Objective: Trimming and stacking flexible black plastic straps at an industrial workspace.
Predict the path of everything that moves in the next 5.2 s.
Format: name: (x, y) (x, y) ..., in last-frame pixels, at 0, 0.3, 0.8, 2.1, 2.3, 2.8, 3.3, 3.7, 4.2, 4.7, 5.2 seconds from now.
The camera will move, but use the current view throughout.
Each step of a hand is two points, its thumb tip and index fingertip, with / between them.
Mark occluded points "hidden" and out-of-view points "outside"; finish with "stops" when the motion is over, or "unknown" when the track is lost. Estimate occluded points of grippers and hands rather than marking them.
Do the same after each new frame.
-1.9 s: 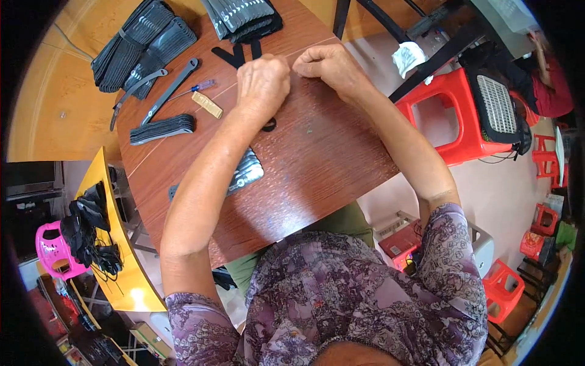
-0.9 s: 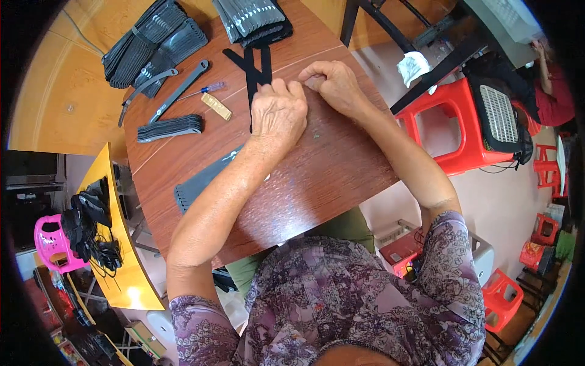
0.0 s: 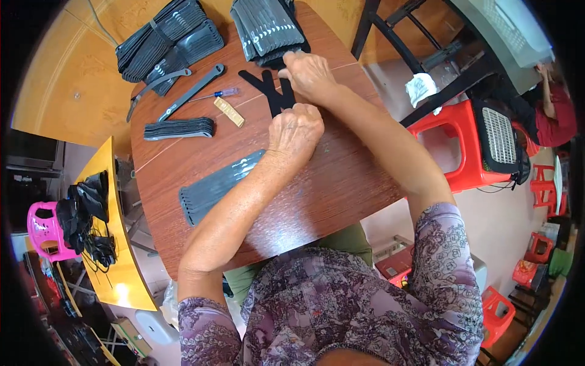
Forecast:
black strap with grey logo side: (289, 99) (322, 124) (278, 163) (512, 182) (445, 148) (335, 162) (259, 227) (213, 254) (192, 235) (191, 228) (188, 224)
black strap with ring end: (274, 101) (308, 126) (289, 148) (296, 106) (314, 93) (290, 101) stops
black strap with ring end: (267, 90) (301, 101) (288, 144) (344, 107) (306, 73) (300, 87) stops
left hand: (304, 120)/(303, 120) (340, 151)/(337, 150) (286, 152)/(292, 134) (287, 116)/(281, 116) (313, 97)/(303, 94) (336, 171)/(319, 165) (269, 229)/(268, 227) (258, 255)/(251, 248) (206, 238)/(207, 237) (195, 232)/(193, 225) (194, 230)/(194, 227)
right hand: (280, 72)/(289, 66) (279, 68)/(291, 64) (328, 60)/(327, 60) (503, 124)/(513, 142) (456, 129)/(445, 127) (374, 130)/(368, 125) (323, 189)/(320, 196) (274, 238)/(260, 223) (216, 236)/(219, 231) (203, 223)/(209, 225) (199, 220)/(211, 223)

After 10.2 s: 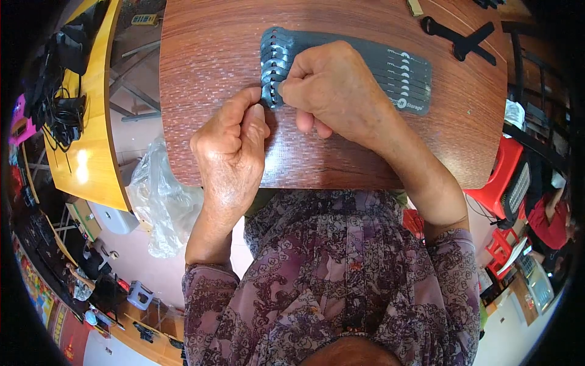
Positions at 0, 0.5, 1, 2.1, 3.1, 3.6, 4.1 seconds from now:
left hand: (256, 111)/(262, 96) (256, 108)/(259, 97) (250, 80)/(247, 79) (266, 101)/(267, 100) (250, 96)/(252, 92) (247, 102)/(247, 93) (246, 98)/(246, 86)

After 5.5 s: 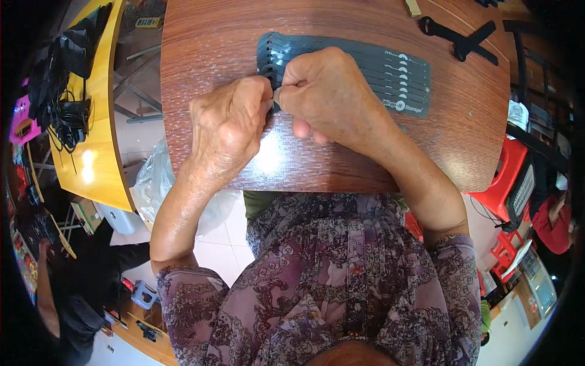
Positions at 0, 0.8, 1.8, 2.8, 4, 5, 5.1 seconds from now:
black strap with grey logo side: (333, 111) (333, 112) (332, 109) (336, 112) (342, 103) (349, 107) (349, 107)
left hand: (259, 102)/(262, 95) (248, 96)/(254, 91) (254, 91)/(252, 87) (264, 90)/(255, 89) (254, 89)/(244, 93) stops
right hand: (293, 94)/(295, 112) (293, 95)/(299, 115) (293, 91)/(297, 113) (270, 94)/(299, 120) (415, 116)/(413, 123) (420, 119)/(428, 106) (420, 119)/(428, 105)

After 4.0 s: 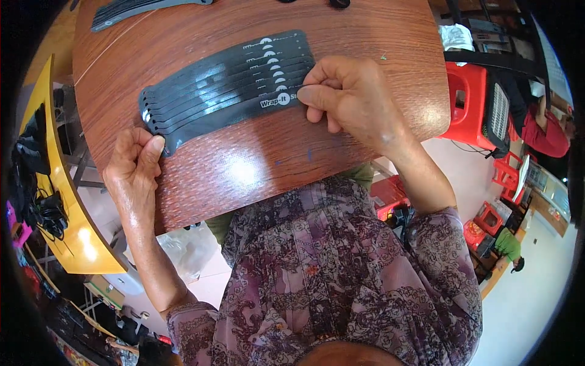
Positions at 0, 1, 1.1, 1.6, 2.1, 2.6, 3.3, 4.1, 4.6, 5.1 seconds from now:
black strap with grey logo side: (232, 114) (241, 115) (241, 114) (236, 118) (236, 116) (232, 112) (222, 106) (217, 116) (235, 137) (235, 137)
left hand: (158, 139)/(151, 146) (157, 140)/(149, 151) (157, 140)/(149, 151) (150, 145)/(145, 154) (152, 143)/(145, 151) (153, 138)/(148, 144) (238, 164)/(194, 111) (165, 147)/(148, 136) (166, 151)/(150, 137) (167, 160)/(155, 143)
right hand: (307, 92)/(311, 99) (317, 91)/(324, 73) (317, 91)/(324, 72) (313, 94)/(316, 63) (313, 91)/(316, 57) (315, 81)/(318, 54) (273, 147)/(267, 88) (319, 105)/(314, 81) (321, 109)/(315, 86) (323, 118)/(318, 96)

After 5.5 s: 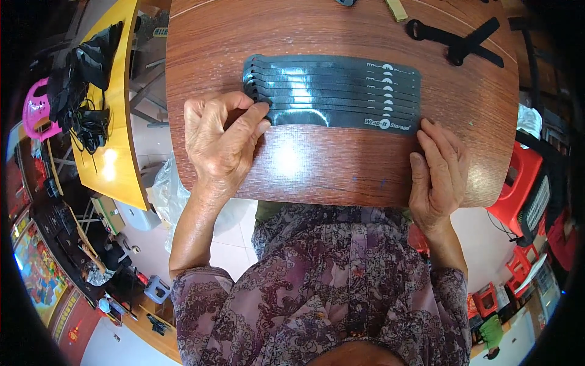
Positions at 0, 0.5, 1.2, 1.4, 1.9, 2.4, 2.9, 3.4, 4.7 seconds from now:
left hand: (264, 127)/(264, 107) (264, 128)/(261, 108) (261, 131)/(272, 96) (261, 134)/(275, 87) (259, 138)/(278, 91) (259, 137)/(281, 92) (288, 109)/(316, 73) (399, 77)/(428, 53) (402, 77)/(425, 52)
right hand: (417, 152)/(423, 133) (418, 156)/(425, 136) (419, 159)/(424, 140) (418, 160)/(425, 140) (419, 164)/(425, 144) (423, 167)/(430, 148) (463, 114)/(479, 96) (438, 71)/(449, 67) (439, 65)/(445, 61)

